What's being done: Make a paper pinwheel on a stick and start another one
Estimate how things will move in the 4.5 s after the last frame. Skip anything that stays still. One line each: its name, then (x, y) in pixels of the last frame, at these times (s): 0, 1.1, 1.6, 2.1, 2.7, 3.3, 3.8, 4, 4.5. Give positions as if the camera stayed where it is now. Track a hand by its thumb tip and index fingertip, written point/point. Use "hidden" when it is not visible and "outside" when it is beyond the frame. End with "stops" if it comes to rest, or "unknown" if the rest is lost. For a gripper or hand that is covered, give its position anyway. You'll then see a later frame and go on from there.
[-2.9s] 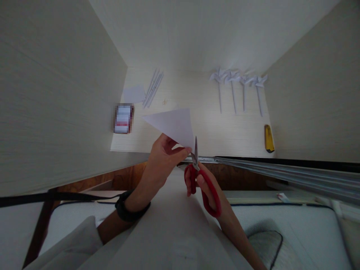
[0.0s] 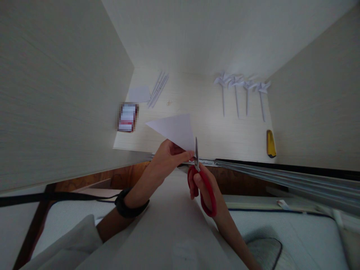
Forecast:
white paper square with diagonal folds: (177, 130) (179, 133) (180, 132) (180, 131) (182, 133) (184, 135) (185, 135) stops
left hand: (198, 153)/(193, 148) (198, 152)/(194, 151) (198, 152)/(195, 152) (198, 153)/(196, 152) (199, 151)/(196, 151) (201, 152)/(198, 156) (202, 152)/(199, 155) (203, 152)/(199, 154) (204, 152)/(200, 151)
right hand: (191, 173)/(187, 178) (193, 174)/(188, 179) (194, 173)/(189, 182) (193, 173)/(188, 180) (195, 176)/(188, 180) (200, 175)/(191, 180) (200, 174)/(192, 183) (200, 174)/(192, 182) (196, 175)/(191, 181)

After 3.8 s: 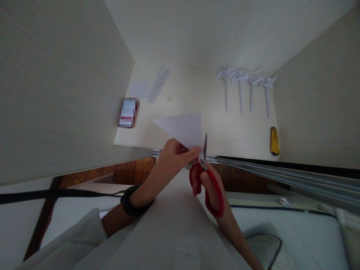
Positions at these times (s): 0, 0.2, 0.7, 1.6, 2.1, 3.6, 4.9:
white paper square with diagonal folds: (185, 130) (185, 130) (186, 129) (186, 135) (187, 135) (187, 138) (185, 140)

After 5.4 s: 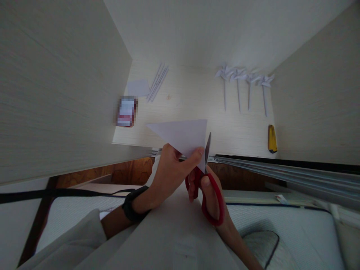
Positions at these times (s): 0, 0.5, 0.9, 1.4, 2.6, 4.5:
left hand: (202, 148)/(197, 156) (200, 147)/(197, 151) (201, 147)/(196, 146) (200, 148)/(195, 148) stops
right hand: (200, 176)/(190, 182) (197, 174)/(188, 183) (199, 174)/(189, 180) (199, 173)/(187, 177) (193, 170)/(186, 173) (200, 168)/(194, 175)

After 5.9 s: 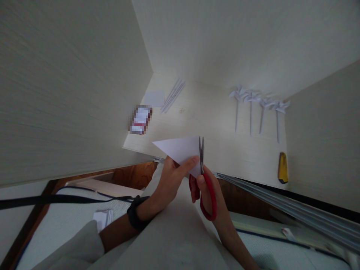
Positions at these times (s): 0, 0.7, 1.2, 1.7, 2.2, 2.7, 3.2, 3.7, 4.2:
red-handled scissors: (202, 177) (219, 148) (212, 149) (214, 146) (244, 172) stops
white paper square with diagonal folds: (183, 151) (196, 149) (200, 145) (197, 139) (192, 146) (195, 155) (179, 154) (225, 153) (245, 168)
left hand: (195, 155)/(193, 155) (197, 153)/(200, 151) (198, 152)/(200, 144) (192, 141)/(195, 140) (189, 146)/(188, 144) (191, 151)/(192, 149) (176, 150)/(177, 149) (218, 151)/(216, 149) (227, 162)/(223, 159)
right hand: (194, 174)/(188, 182) (217, 148)/(222, 146) (211, 149)/(216, 147) (211, 146)/(215, 144) (196, 133)/(192, 132) (200, 142)/(198, 142) (186, 143)/(187, 144) (239, 148)/(234, 138) (274, 165)/(263, 147)

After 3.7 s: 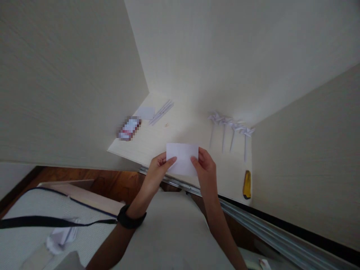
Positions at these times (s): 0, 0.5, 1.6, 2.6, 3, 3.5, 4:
white paper square with diagonal folds: (182, 159) (180, 164) (164, 164) (188, 164) (191, 162) (194, 161) (198, 164)
left hand: (176, 157)/(178, 156) (168, 159)/(170, 159) (167, 171)/(169, 151) (177, 179)/(176, 171) (178, 176)/(176, 173) (180, 172)/(178, 171) (182, 172)/(181, 172)
right hand: (190, 155)/(191, 149) (192, 161)/(193, 151) (180, 185)/(163, 173) (188, 168)/(191, 163) (189, 165)/(193, 161) (191, 163)/(196, 160) (193, 166)/(198, 162)

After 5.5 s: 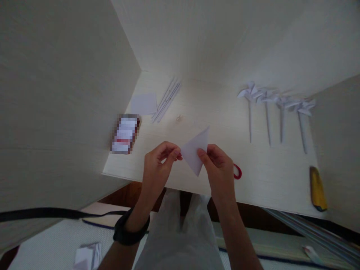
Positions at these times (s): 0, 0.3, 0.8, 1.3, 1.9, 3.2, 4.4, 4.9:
white paper square with diagonal folds: (195, 151) (187, 147) (186, 147) (184, 144) (183, 143) (205, 172) hidden hidden
left hand: (181, 148)/(180, 154) (177, 143)/(176, 147) (176, 144)/(176, 148) (175, 141)/(174, 145) (173, 140)/(172, 144) (185, 165)/(184, 174) unknown
right hand: (198, 148)/(197, 152) (188, 143)/(189, 148) (189, 142)/(189, 150) (188, 137)/(187, 145) (187, 135)/(187, 140) (216, 156)/(214, 163) unknown

